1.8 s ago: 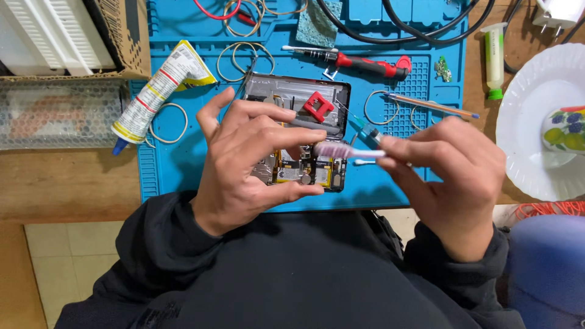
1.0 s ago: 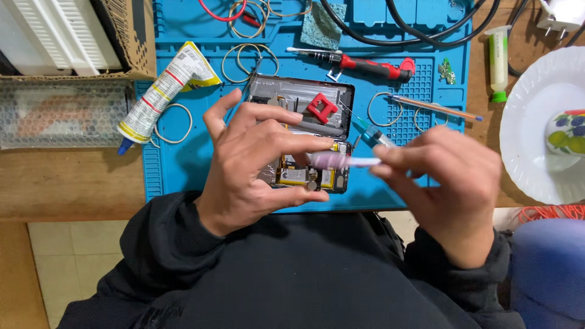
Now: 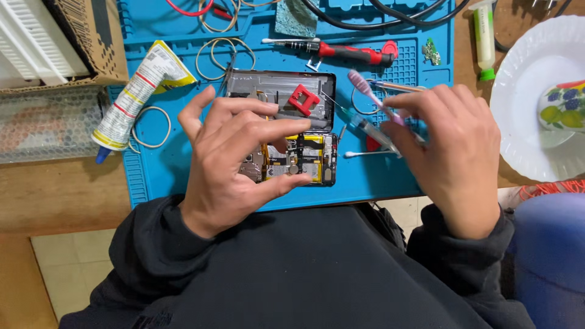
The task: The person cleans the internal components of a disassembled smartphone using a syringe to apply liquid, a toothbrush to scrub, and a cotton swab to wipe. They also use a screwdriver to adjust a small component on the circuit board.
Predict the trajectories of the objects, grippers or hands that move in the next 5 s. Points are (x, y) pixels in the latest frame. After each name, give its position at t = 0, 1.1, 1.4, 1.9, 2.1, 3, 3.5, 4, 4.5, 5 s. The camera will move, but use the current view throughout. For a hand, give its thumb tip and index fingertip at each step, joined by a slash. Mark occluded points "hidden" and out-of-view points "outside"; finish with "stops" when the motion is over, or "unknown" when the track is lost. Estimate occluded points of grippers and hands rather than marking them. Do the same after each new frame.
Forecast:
cotton swab: (368, 154) (375, 159) (377, 161) (351, 123) (332, 131) (335, 129) (313, 174) (309, 166) (314, 168) (319, 150)
small narrow circuit board: (295, 154) (293, 156) (293, 156) (293, 160) (293, 166) (291, 164) (293, 162) (295, 166) stops
left hand: (314, 177)/(302, 129) (313, 180)/(303, 133) (312, 181)/(302, 132) (311, 185)/(304, 134) (310, 197)/(303, 140) (308, 194)/(303, 135) (310, 191)/(303, 136) (314, 194)/(305, 143) stops
right hand: (384, 117)/(392, 105) (354, 153)/(360, 160) (363, 159)/(371, 155) (366, 129)/(363, 120) (350, 140)/(350, 126) (355, 131)/(340, 128) (329, 174)/(325, 173) (320, 160)/(326, 162) (324, 161)/(337, 169) (338, 143)/(332, 151)

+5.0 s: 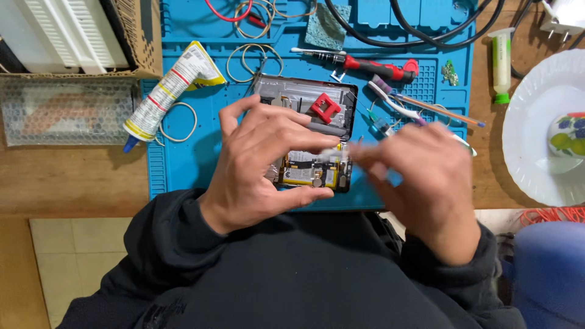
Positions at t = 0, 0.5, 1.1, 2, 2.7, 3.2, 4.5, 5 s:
cotton swab: (344, 154) (356, 191) (369, 167) (352, 158) (379, 145) (342, 184) (349, 185) (381, 135)
small narrow circuit board: (321, 168) (321, 168) (332, 184) (327, 175) (328, 167) (327, 169) stops
left hand: (336, 193)/(330, 145) (336, 195)/(331, 145) (338, 209)/(339, 148) (338, 207)/(326, 151) (334, 197)/(326, 145) (337, 201)/(329, 150) (337, 206)/(329, 153) (336, 199)/(329, 148)
right hand: (360, 149)/(354, 156) (338, 167)/(336, 165) (340, 184)/(348, 182) (337, 167)/(339, 172) (388, 147)/(379, 153) (348, 184)/(356, 185) (355, 183)/(370, 183) (384, 141)/(401, 148)

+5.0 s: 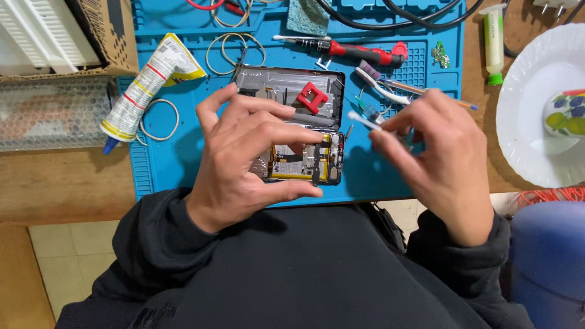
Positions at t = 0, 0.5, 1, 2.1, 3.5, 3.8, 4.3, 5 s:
purple and white toothbrush: (402, 101) (402, 101) (417, 100) (396, 120) (390, 117) (383, 111) stops
cotton swab: (370, 124) (348, 140) stops
small narrow circuit board: (317, 164) (319, 160) (314, 158) (308, 163) (314, 194) (310, 200) (292, 206) (296, 187)
left hand: (324, 193)/(314, 140) (328, 191)/(315, 138) (320, 186)/(312, 132) (317, 195)/(305, 140) (323, 223)/(322, 177) (320, 230)/(317, 179) (302, 242)/(298, 179) (310, 223)/(296, 163)
right hand: (374, 130)/(391, 136) (382, 131)/(396, 132) (420, 106)/(433, 99) (426, 119)/(413, 119) (393, 125)/(410, 124) (351, 152)/(366, 143) (335, 133)/(355, 126) (310, 172)/(332, 171)

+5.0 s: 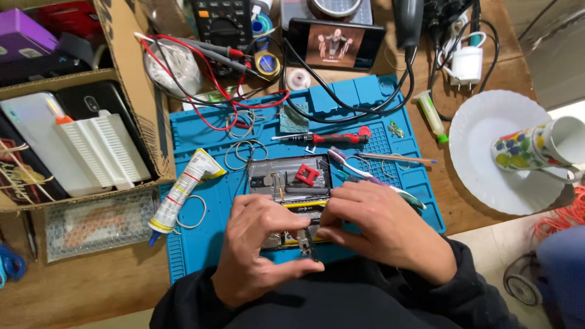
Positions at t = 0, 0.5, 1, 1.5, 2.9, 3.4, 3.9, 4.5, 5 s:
small narrow circuit board: (307, 243) (283, 213) (328, 249) (327, 256) (299, 213) (307, 218) (298, 211) (299, 208) (306, 210)
metal tweezers: (248, 174) (248, 174) (248, 174) (248, 174) (364, 208) (352, 210) (342, 212) (350, 192) (351, 194)
left hand: (322, 270)/(304, 225) (303, 233)/(277, 194) (332, 271)/(330, 234) (330, 279)/(328, 235) (314, 237)/(295, 194) (322, 249)/(306, 202) (318, 235)/(299, 195) (315, 236)/(294, 192) (321, 239)/(303, 189)
right hand: (316, 232)/(333, 227) (379, 178)/(386, 179) (366, 199)/(360, 198) (330, 198)/(330, 191) (354, 215)/(353, 206) (347, 212)/(344, 212) (350, 214)/(352, 217) (358, 187)/(359, 193) (355, 186)/(361, 195)

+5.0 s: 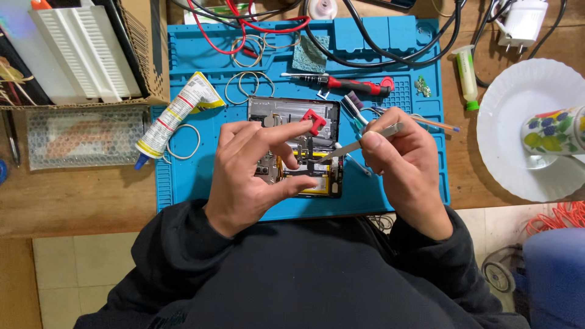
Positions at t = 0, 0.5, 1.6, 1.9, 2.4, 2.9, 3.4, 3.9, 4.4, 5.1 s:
small narrow circuit board: (306, 155) (369, 138) (425, 91) stops
metal tweezers: (359, 144) (426, 141) (473, 101) (482, 98) (442, 112) (400, 95) (364, 118) (334, 138) (336, 140) (338, 143)
red square magnetizer block: (314, 122) (314, 122) (314, 122) (314, 122) (314, 122) (314, 122) (309, 122) (295, 143) (296, 151) (291, 152)
left hand: (318, 185)/(307, 127) (316, 172)/(310, 135) (306, 170)/(303, 159) (307, 170)/(304, 160) (239, 154)/(239, 172) (246, 156)/(241, 176) (257, 167)/(250, 181) (288, 165)/(276, 124) (297, 162)/(285, 140) (285, 162)/(279, 146)
right hand: (366, 135)/(370, 146) (436, 130)/(444, 147) (482, 91)/(488, 116) (491, 89)/(496, 116) (447, 108)/(452, 109) (392, 105)/(396, 97) (310, 136)/(335, 119) (298, 152)/(301, 131) (297, 162)/(296, 140) (303, 161)/(299, 135)

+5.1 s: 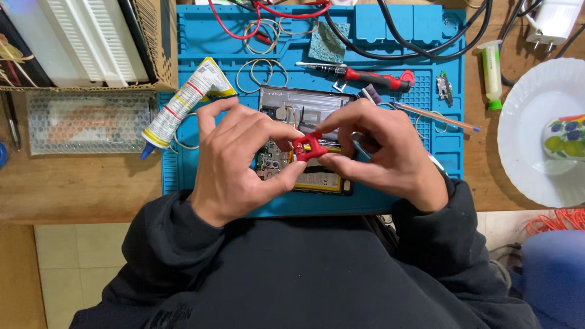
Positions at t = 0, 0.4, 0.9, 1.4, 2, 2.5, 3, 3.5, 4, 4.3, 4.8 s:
metal tweezers: (360, 139) (373, 143) (388, 148) (401, 152) (393, 148) (383, 143) (375, 82) (410, 99) (398, 120) (390, 118) (358, 87)
red square magnetizer block: (309, 147) (308, 151) (390, 122) (364, 135) (352, 132) (335, 133) (346, 87) (380, 103) (366, 122) (356, 119) (326, 92)
left hand: (303, 157)/(298, 140) (300, 155)/(299, 142) (263, 129)/(266, 88) (271, 136)/(268, 143) (266, 131)/(261, 127) (278, 138)/(274, 136) (271, 134)/(264, 123) (279, 174)/(283, 117) (280, 192)/(280, 134) (281, 193)/(280, 140) (278, 194)/(274, 158)
right hand: (321, 157)/(319, 130) (317, 161)/(317, 139) (391, 140)/(405, 117) (367, 151)/(382, 133) (359, 144)/(368, 125) (343, 148)/(349, 122) (357, 96)/(368, 81) (399, 114)/(401, 95) (379, 131)/(379, 120) (368, 124)/(368, 115) (336, 100)/(342, 77)

